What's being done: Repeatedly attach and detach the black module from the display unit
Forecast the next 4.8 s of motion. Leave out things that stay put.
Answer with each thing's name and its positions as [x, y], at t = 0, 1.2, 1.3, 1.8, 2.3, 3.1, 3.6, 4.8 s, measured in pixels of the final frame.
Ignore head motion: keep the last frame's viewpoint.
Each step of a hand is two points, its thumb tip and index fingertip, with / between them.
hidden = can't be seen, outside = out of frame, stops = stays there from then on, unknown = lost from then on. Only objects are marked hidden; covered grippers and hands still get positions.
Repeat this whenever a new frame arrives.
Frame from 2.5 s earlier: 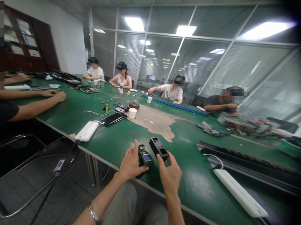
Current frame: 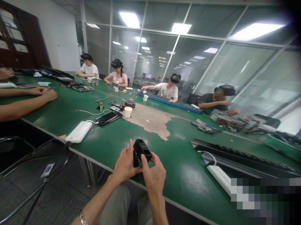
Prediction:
black rectangular module cover: [142, 152] [141, 156] [141, 154] [156, 143] [155, 154] [153, 155] [146, 149] [139, 156]
left hand: [142, 167]/[132, 140] [138, 164]/[132, 141] [139, 165]/[132, 141] [142, 169]/[131, 141] [143, 170]/[133, 140] [141, 170]/[133, 140] [141, 170]/[132, 139] [138, 171]/[132, 140]
right hand: [145, 156]/[151, 153] [141, 161]/[147, 156] [141, 160]/[148, 155] [157, 151]/[165, 147] [156, 159]/[162, 156] [153, 161]/[160, 157] [147, 155]/[153, 152] [138, 164]/[151, 157]

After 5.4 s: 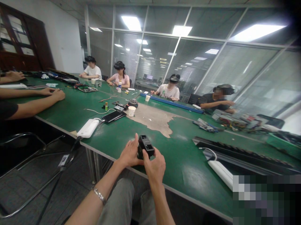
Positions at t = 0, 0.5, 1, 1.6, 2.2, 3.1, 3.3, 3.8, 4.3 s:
black rectangular module cover: [146, 146] [163, 142] [157, 151] [158, 153] [160, 152] [145, 153] [143, 155] [144, 157] [161, 145]
left hand: [145, 163]/[137, 135] [146, 165]/[136, 135] [146, 167]/[137, 136] [149, 171]/[138, 139] [146, 169]/[138, 140] [143, 164]/[136, 139] [140, 166]/[137, 140] [142, 166]/[137, 140] [147, 172]/[136, 139]
right hand: [146, 151]/[152, 147] [163, 149]/[170, 145] [158, 156]/[163, 154] [155, 158]/[167, 154] [163, 158]/[165, 155] [145, 158]/[152, 154] [141, 161]/[153, 155] [143, 162]/[149, 159] [162, 153]/[167, 149]

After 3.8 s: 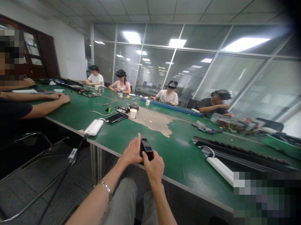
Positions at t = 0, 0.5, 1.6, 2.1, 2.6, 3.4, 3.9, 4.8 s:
black rectangular module cover: [147, 149] [161, 137] [158, 149] [157, 144] [150, 143] [146, 149] [147, 149] [158, 147]
left hand: [145, 158]/[140, 134] [150, 162]/[139, 134] [149, 161]/[139, 134] [149, 161]/[139, 133] [148, 160]/[139, 133] [145, 159]/[140, 135] [145, 157]/[140, 134] [150, 161]/[140, 134]
right hand: [146, 153]/[150, 151] [162, 143]/[167, 140] [159, 154]/[170, 150] [160, 149]/[163, 147] [152, 148]/[156, 145] [145, 155]/[155, 148] [145, 152]/[151, 149] [159, 151]/[163, 149]

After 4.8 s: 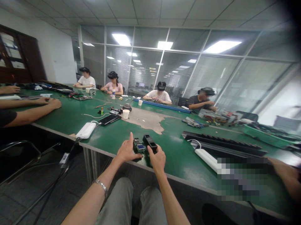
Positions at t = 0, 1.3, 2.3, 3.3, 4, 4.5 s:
black rectangular module cover: [150, 144] [150, 142] [138, 145] [146, 134] [151, 142] [150, 145]
right hand: [150, 147]/[155, 145] [152, 145]/[155, 143] [138, 149]/[144, 145] [146, 139]/[151, 135] [151, 146]/[156, 143] [149, 150]/[162, 145]

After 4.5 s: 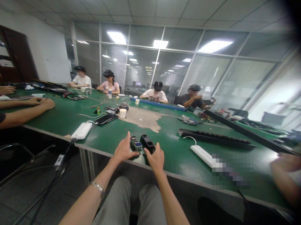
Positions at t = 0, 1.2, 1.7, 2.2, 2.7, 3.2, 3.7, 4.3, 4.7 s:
black rectangular module cover: [147, 143] [137, 139] [136, 144] [136, 144] [147, 129] [146, 140] [145, 143] [143, 138] [137, 140]
right hand: [146, 148]/[158, 142] [139, 141]/[143, 142] [136, 149]/[144, 142] [135, 147]/[141, 143] [147, 133]/[151, 130] [147, 143]/[150, 141] [144, 147]/[154, 142] [145, 142]/[148, 140] [140, 142]/[143, 141]

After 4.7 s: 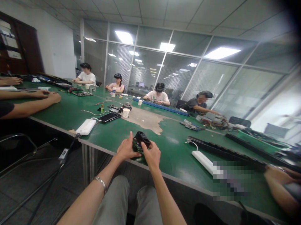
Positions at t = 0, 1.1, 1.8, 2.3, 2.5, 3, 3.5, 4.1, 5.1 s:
black rectangular module cover: [142, 140] [140, 144] [142, 141] [151, 139] [150, 143] [149, 145] [149, 145] [147, 137] [139, 145]
left hand: [141, 156]/[132, 132] [138, 153]/[133, 133] [140, 154]/[133, 135] [142, 155]/[135, 138] [143, 155]/[135, 138] [141, 147]/[134, 134] [131, 138]/[131, 141] [131, 139]/[132, 140] [129, 140]/[133, 138]
right hand: [145, 143]/[147, 141] [138, 149]/[149, 143] [143, 144]/[146, 142] [152, 143]/[154, 141] [151, 146]/[153, 144] [150, 148]/[157, 144] [150, 149]/[155, 145] [149, 141]/[152, 138] [140, 148]/[146, 144]

